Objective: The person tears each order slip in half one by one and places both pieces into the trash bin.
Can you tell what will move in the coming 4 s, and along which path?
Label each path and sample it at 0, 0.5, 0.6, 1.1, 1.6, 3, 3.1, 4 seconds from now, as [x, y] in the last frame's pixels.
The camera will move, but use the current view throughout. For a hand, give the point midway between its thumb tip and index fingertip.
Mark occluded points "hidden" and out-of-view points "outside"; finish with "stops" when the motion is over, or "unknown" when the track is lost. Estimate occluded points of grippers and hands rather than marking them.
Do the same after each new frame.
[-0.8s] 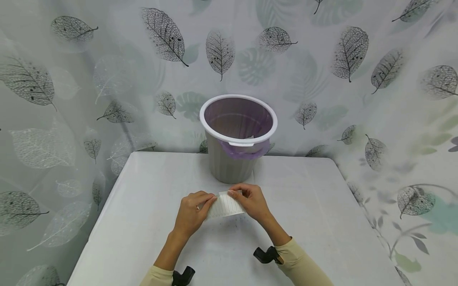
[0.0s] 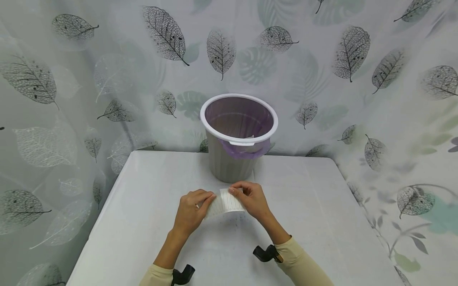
white paper order slip half: [214, 207] [214, 206] [214, 206] [214, 205] [214, 204] [214, 179] [212, 172] [223, 125]
white paper order slip half: [232, 200] [232, 199] [232, 199] [233, 198] [234, 195] [248, 172] [248, 167] [249, 125]
left hand: [217, 197] [216, 197] [216, 197] [216, 196] [215, 195] [212, 167] [211, 160] [221, 113]
right hand: [231, 191] [231, 189] [232, 189] [233, 188] [235, 186] [251, 162] [253, 157] [253, 114]

